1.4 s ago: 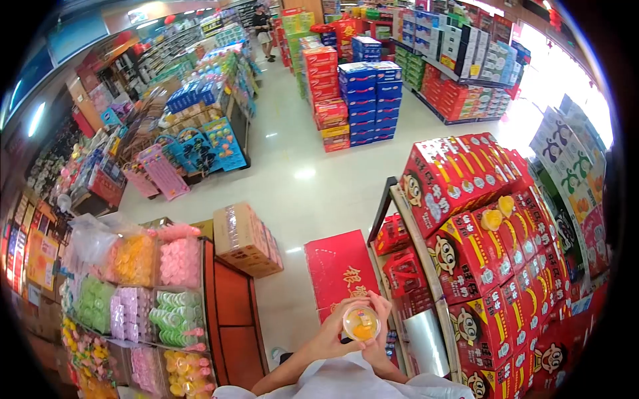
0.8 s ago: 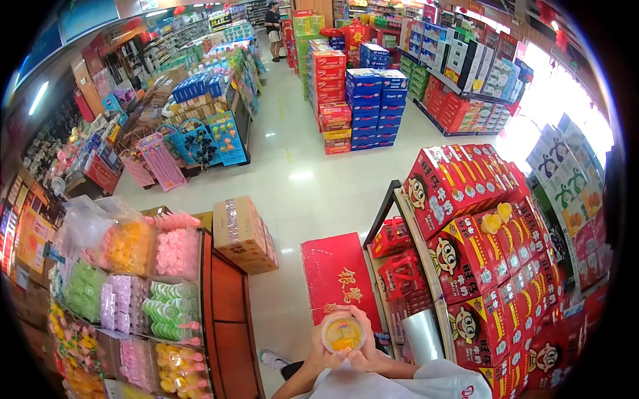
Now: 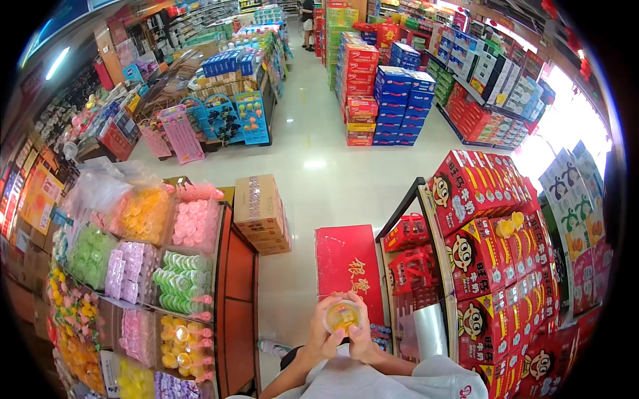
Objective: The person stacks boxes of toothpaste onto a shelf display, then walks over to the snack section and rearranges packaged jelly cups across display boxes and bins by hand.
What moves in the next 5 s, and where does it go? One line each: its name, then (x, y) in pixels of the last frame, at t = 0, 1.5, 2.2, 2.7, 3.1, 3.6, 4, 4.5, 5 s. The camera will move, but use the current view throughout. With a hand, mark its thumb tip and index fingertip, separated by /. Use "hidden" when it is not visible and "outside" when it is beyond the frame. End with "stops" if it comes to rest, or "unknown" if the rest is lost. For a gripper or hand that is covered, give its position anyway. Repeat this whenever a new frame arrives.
orange jelly cup: (343, 317) (217, 331) (192, 335) (170, 330) (174, 328) (174, 330) (171, 330) (181, 329) (181, 329)
left hand: (345, 329)/(333, 300) (201, 343)/(191, 320) (180, 337)/(186, 332) (166, 338)/(173, 334) (167, 337)/(173, 335) (172, 338)/(174, 336) (173, 339)/(173, 339) (167, 330)/(167, 331) (213, 321)/(213, 320)
right hand: (352, 327)/(350, 294) (205, 341)/(209, 321) (184, 347)/(177, 325) (164, 338)/(154, 326) (173, 333)/(162, 322) (169, 334)/(159, 325) (168, 336)/(161, 320) (194, 341)/(192, 338) (219, 333)/(218, 330)

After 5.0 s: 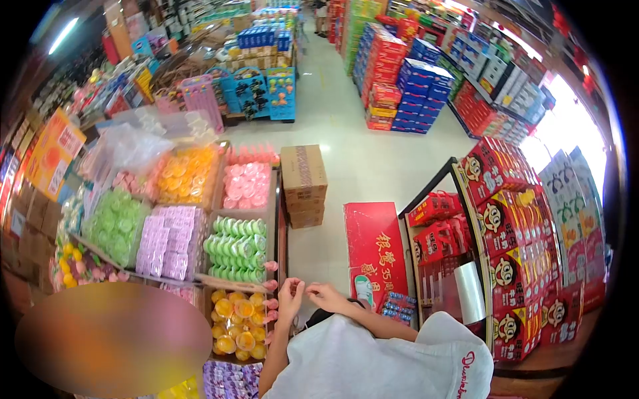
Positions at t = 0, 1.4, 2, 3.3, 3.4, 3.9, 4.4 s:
left hand: (302, 283)/(300, 283) (436, 254)/(436, 250) (507, 218)/(510, 210) (519, 209)/(524, 195) (519, 209)/(524, 194) (519, 207)/(523, 193) (514, 207)/(521, 193)
right hand: (310, 296)/(306, 293) (492, 238)/(493, 234) (524, 209)/(535, 206) (520, 209)/(527, 203) stops

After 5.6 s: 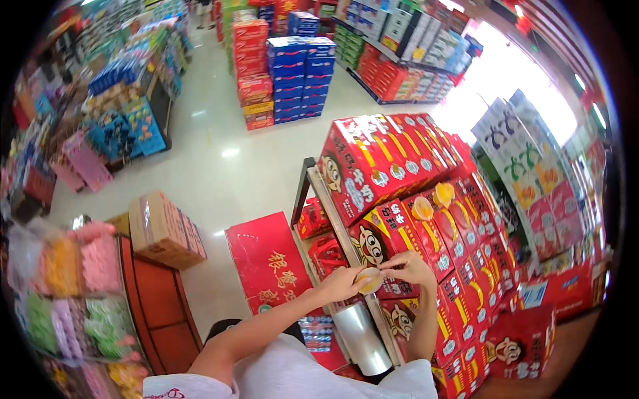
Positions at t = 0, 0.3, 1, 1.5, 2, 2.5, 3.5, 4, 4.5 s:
orange jelly cup: (368, 280) (302, 293) (178, 335) (149, 370) (121, 387) outside outside outside outside
left hand: (370, 281)/(369, 271) (304, 295)/(308, 283) (175, 331)/(187, 333) (147, 366)/(159, 369) (124, 387)/(121, 379) outside outside outside (126, 394)/(120, 393)
right hand: (385, 277)/(382, 268) (314, 288)/(311, 280) (188, 343)/(180, 325) (158, 380)/(144, 358) (130, 394)/(119, 377) outside/(133, 395) outside/(133, 394) outside/(131, 390) (146, 393)/(147, 393)

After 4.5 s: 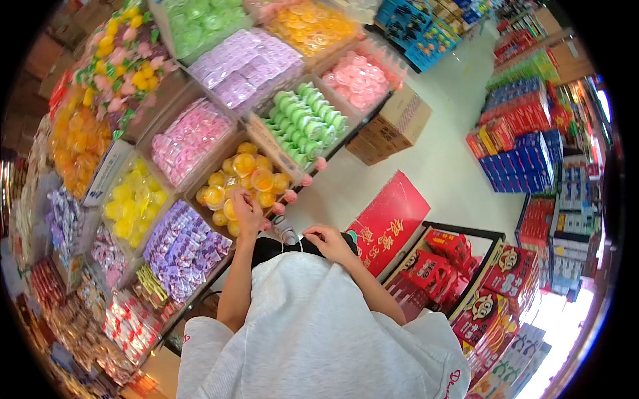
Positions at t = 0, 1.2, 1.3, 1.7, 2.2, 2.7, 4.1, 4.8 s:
orange jelly cup: hidden (508, 321) (508, 321) (508, 321) (508, 320) (503, 321) (503, 291) (500, 281)
left hand: (251, 201)/(249, 195) (442, 283)/(446, 281) (451, 290)/(454, 288) (483, 317)/(489, 313) (500, 315)/(511, 315) (498, 319)/(506, 320) (487, 307)/(499, 286) (482, 301)/(503, 261)
right hand: (308, 237)/(305, 236) (468, 312)/(473, 312) (478, 330)/(482, 332) (503, 323)/(508, 333) (499, 319)/(507, 323) (501, 320)/(505, 322) (490, 305)/(507, 287) (480, 297)/(503, 262)

